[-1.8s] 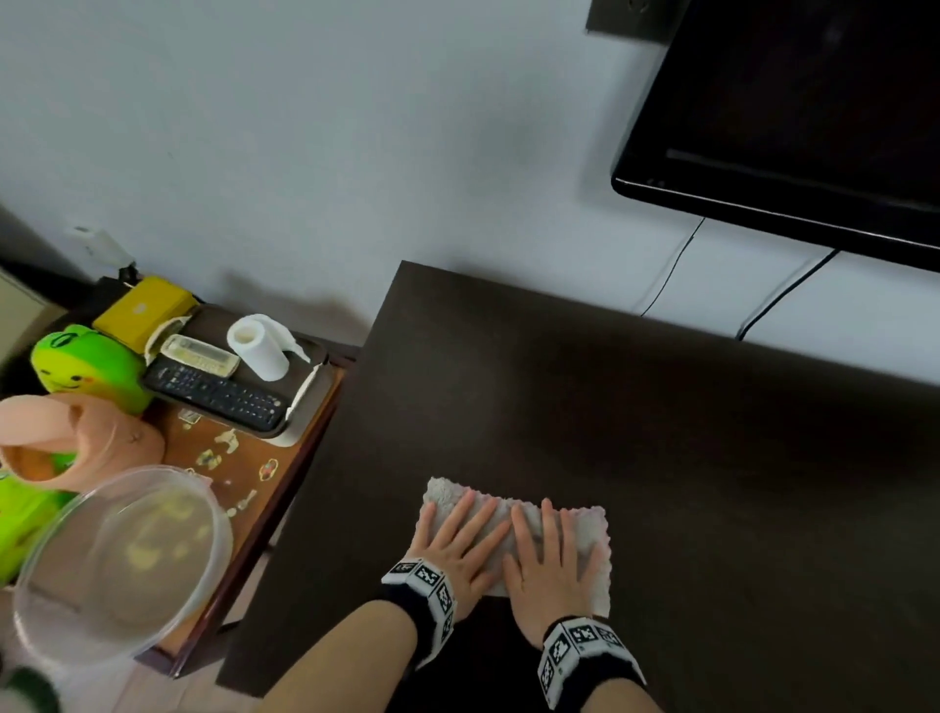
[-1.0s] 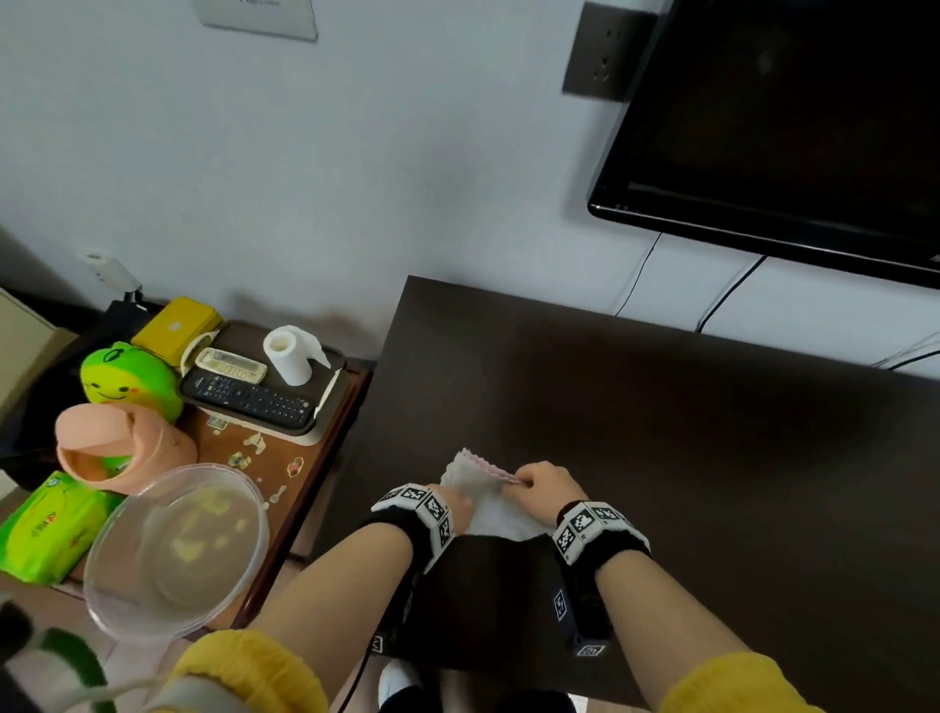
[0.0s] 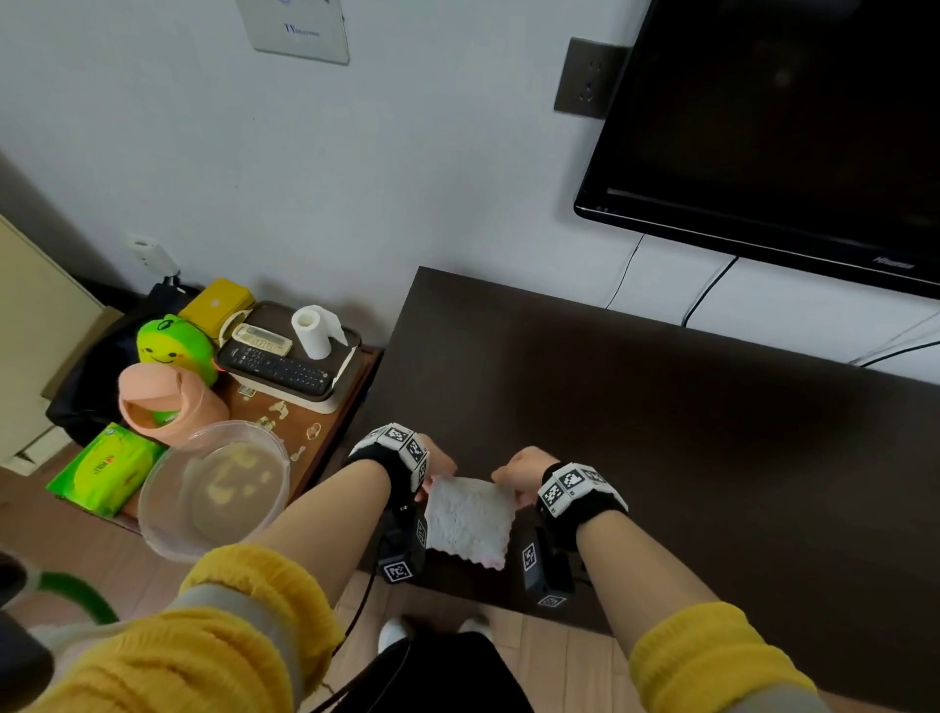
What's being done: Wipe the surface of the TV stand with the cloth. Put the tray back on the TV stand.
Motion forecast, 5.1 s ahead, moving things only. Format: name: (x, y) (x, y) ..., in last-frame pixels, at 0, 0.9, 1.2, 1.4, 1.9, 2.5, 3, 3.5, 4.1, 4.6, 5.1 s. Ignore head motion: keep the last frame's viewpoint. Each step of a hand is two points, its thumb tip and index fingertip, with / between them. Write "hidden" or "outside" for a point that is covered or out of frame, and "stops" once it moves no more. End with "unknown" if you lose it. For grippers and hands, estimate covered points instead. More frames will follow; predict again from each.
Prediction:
grey cleaning cloth: (470, 519) hidden hidden hidden hidden hidden hidden hidden (461, 467) stops
brown and white tray box with handles: (289, 357) (289, 357) (289, 357) (289, 357) (296, 352) (301, 361) (305, 368) (299, 324) (377, 278) (479, 298) (485, 301)
left hand: (447, 469)/(437, 487) (247, 370)/(254, 385) (206, 334)/(204, 336) (219, 325)/(217, 320) (235, 328)/(224, 331) (229, 331)/(221, 332) (235, 341)/(227, 346) (220, 290)/(215, 291) (283, 238)/(294, 240) (406, 268)/(410, 268) (416, 267)/(420, 263)
right hand: (492, 478)/(502, 484) (361, 410)/(368, 407) (326, 368)/(331, 366) (339, 357)/(356, 359) (336, 359)/(346, 368) (343, 371)/(353, 369) (344, 372)/(350, 371) (342, 328)/(345, 326) (432, 274)/(437, 274) (540, 286)/(543, 283) (545, 292)/(550, 290)

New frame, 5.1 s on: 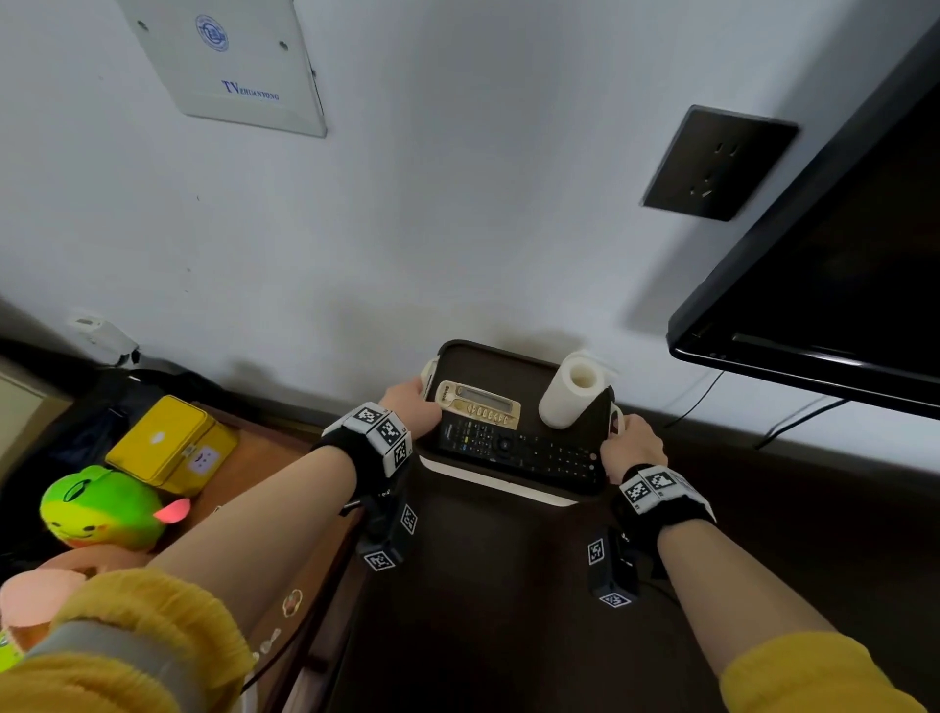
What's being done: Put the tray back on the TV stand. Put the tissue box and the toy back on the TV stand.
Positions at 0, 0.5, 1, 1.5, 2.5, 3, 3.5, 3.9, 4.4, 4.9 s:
brown and white tray box with handles: (519, 420) (511, 427) (488, 422) stops
small pink swing-lid bin: (62, 588) (62, 588) (62, 588) (62, 588) (23, 625) (31, 618) (36, 614) (35, 613) outside (146, 519)
left hand: (430, 411)/(434, 395) (414, 429)/(418, 407) (333, 432)/(334, 382) (46, 527)/(75, 500) outside outside/(1, 624) outside outside outside (48, 657)/(120, 461)
right hand: (612, 441)/(616, 431) (602, 453)/(616, 441) (560, 410)/(582, 372) (212, 507)/(234, 468) outside/(45, 570) (12, 638)/(62, 542) (15, 673)/(51, 574) (27, 670)/(51, 572) outside (147, 559)/(213, 400)

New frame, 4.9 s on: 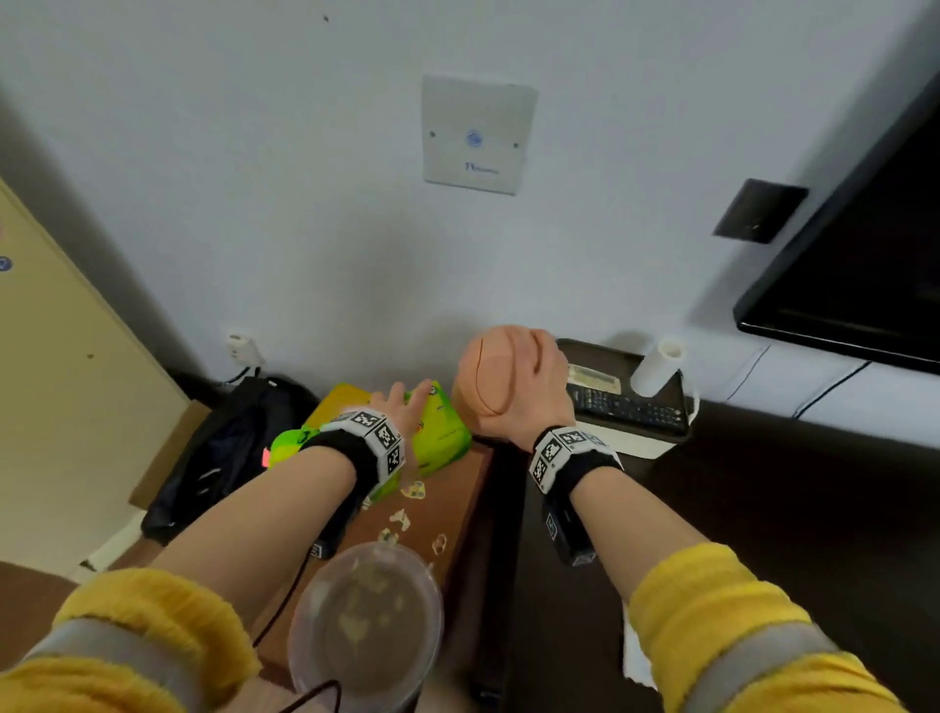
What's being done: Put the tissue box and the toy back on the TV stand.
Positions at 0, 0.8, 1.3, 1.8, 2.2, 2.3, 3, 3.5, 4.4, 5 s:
green tissue pack: (423, 435) (720, 466) (769, 456) (741, 422) (700, 429) (700, 430) (737, 427) (715, 427) stops
small pink swing-lid bin: (504, 382) (827, 413) (858, 441) (837, 434) (801, 423) (795, 422) (799, 423) stops
left hand: (409, 486)/(429, 378) (709, 511)/(711, 406) (760, 467)/(780, 417) (751, 417)/(752, 389) (708, 435)/(714, 394) (708, 436)/(714, 394) (749, 431)/(749, 394) (749, 451)/(743, 420) (474, 551)/(452, 547) (281, 456)/(265, 450)
right hand: (476, 421)/(516, 329) (818, 454)/(870, 365) (852, 465)/(887, 397) (847, 449)/(874, 391) (803, 432)/(833, 379) (796, 432)/(826, 378) (821, 430)/(833, 368) (803, 455)/(797, 396) (531, 508)/(510, 465) (332, 474)/(335, 446)

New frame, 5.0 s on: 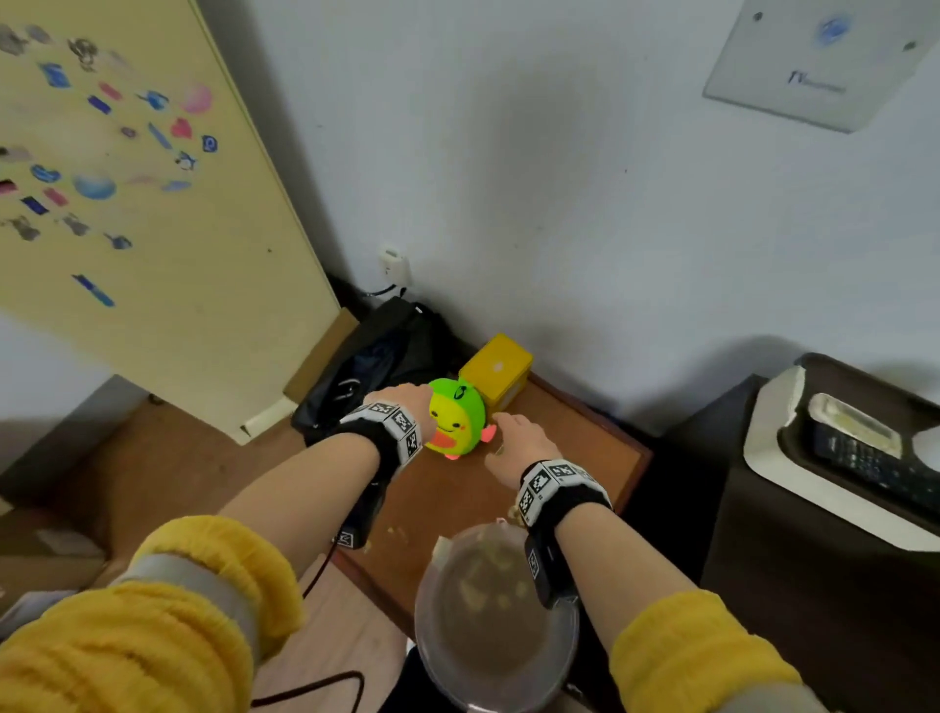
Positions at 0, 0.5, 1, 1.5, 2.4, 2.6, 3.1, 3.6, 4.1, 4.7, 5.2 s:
green avocado plush toy: (455, 418) (441, 420) (500, 472) (529, 473) (897, 619) outside outside outside outside outside outside
yellow tin box: (496, 370) (496, 370) (496, 371) (502, 375) (805, 490) (864, 567) outside outside outside outside outside
left hand: (440, 417)/(422, 402) (422, 369)/(416, 375) (499, 394)/(474, 349) (513, 404)/(496, 343) (913, 620)/(894, 465) outside outside outside outside outside outside
right hand: (489, 453)/(494, 418) (440, 417)/(460, 364) (518, 463)/(519, 429) (551, 473)/(560, 434) outside outside outside outside outside outside outside

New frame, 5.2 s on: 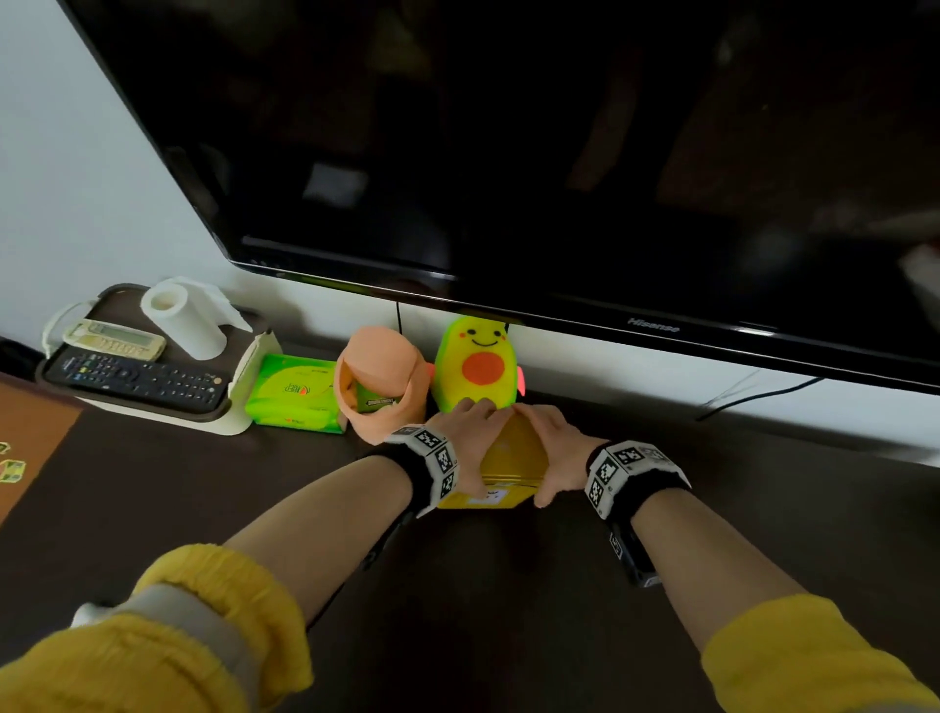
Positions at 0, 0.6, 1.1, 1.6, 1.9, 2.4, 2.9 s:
green avocado plush toy: (476, 365) (476, 365) (480, 369) (494, 394) (496, 358) (486, 371) (491, 370)
yellow tin box: (499, 462) (587, 433) (577, 431) (575, 428) (567, 420) (555, 406) (553, 404)
left hand: (489, 496)/(510, 407) (555, 414)/(536, 354) (518, 382)/(479, 326) (485, 377)/(475, 364) (497, 372)/(473, 327) (483, 362)/(468, 333) (497, 366)/(472, 327)
right hand: (539, 504)/(518, 406) (595, 466)/(617, 395) (581, 464)/(608, 399) (579, 460)/(609, 397) (570, 451)/(603, 389) (564, 439)/(590, 374) (558, 436)/(586, 372)

